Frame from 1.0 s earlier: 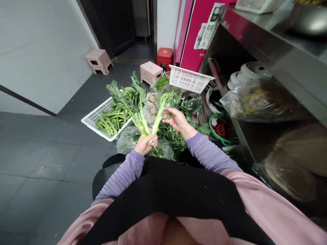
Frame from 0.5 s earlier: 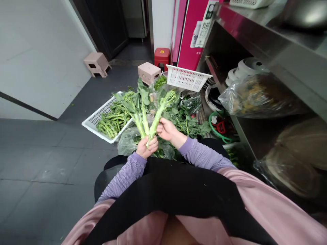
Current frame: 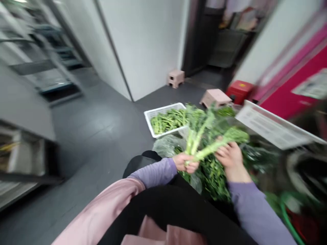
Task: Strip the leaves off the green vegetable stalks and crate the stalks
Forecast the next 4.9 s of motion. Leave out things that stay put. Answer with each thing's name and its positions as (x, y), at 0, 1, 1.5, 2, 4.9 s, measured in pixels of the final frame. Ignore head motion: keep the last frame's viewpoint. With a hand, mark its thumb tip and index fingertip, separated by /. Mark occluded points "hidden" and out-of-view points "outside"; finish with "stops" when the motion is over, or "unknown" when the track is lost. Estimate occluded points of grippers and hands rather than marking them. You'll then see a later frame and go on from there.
green stalk with floret: (212, 148) (206, 141) (181, 129) hidden (214, 138)
leafy green stalk: (195, 133) (184, 126) (170, 119) (179, 123) (194, 125)
left hand: (194, 158)/(192, 161) (194, 156)/(190, 151) (180, 135)/(177, 137) (183, 130)/(183, 132) (201, 148)/(196, 144)
right hand: (218, 139)/(221, 143) (218, 129)/(218, 128) (219, 143)/(223, 139) (210, 150)/(210, 157) unknown

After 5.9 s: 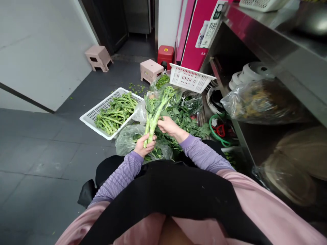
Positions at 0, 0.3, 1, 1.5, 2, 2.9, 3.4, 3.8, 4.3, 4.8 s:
green stalk with floret: (158, 114) (164, 119) (170, 121) (170, 120) (168, 122) (159, 120) (167, 121) (120, 115) hidden hidden
leafy green stalk: (149, 117) (148, 118) (148, 115) (148, 115) (147, 117) (148, 113) (152, 116) (104, 113) (153, 119) (171, 125)
left hand: (151, 134)/(153, 137) (155, 136)/(154, 136) (158, 136)/(154, 134) (158, 135)/(155, 133) (158, 136)/(154, 135) (154, 132)/(152, 132) (159, 134)/(156, 135) (122, 122)/(119, 123) (159, 134)/(155, 134) (168, 143)/(167, 143)
right hand: (155, 118)/(163, 120) (171, 109)/(170, 117) (179, 108)/(182, 112) (173, 121)/(176, 121) (174, 117)/(176, 118) (159, 132)/(163, 135) (158, 134)/(161, 136) (169, 130)/(175, 133) (208, 126)/(207, 125) (229, 158)/(234, 156)

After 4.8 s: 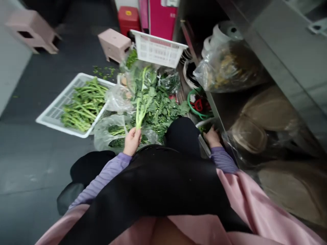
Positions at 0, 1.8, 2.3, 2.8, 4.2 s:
leafy green stalk: (141, 111) (133, 111) (130, 111) (127, 110) (137, 111)
left hand: (141, 130)/(141, 130) (123, 124)/(128, 127) unknown
right hand: (203, 130)/(207, 127) (135, 110)/(135, 113) unknown

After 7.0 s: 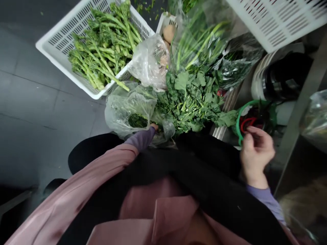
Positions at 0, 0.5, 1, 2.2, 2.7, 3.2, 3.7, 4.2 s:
bunch of green vegetable stalks: hidden (143, 113) (131, 128) (195, 107) (185, 111) (166, 112) (178, 113) (200, 130)
right hand: (238, 132)/(237, 125) (204, 123)/(201, 122) (196, 126)/(193, 126) (202, 114)/(197, 113) (189, 115)/(178, 121) (195, 123)/(191, 124) (197, 117)/(199, 124) (218, 108)/(210, 124)

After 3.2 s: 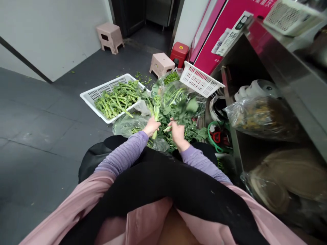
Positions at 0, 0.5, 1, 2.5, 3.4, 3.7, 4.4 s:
bunch of green vegetable stalks: (159, 114) (165, 112) (176, 119) (161, 112) (160, 113) stops
left hand: (161, 125)/(161, 119) (167, 131)/(165, 123) (171, 137)/(168, 138) (161, 130)/(157, 131) (163, 131)/(159, 133) (161, 133)/(156, 133) (152, 128)/(150, 130)
right hand: (174, 119)/(173, 120) (172, 111)/(176, 118) (182, 110)/(181, 118) unknown

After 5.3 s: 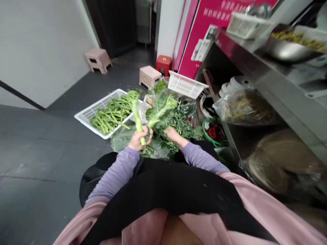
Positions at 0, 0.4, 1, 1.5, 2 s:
bunch of green vegetable stalks: (145, 119) (148, 120) (151, 119) (155, 120) (160, 120)
left hand: (148, 135)/(145, 135) (153, 135)/(150, 136) (156, 134)/(154, 135) (161, 133)/(159, 133) (163, 136)/(166, 127)
right hand: (164, 133)/(166, 134) (176, 124)/(182, 121) (157, 124)/(160, 129) (175, 130)/(179, 130) (175, 112)/(176, 114)

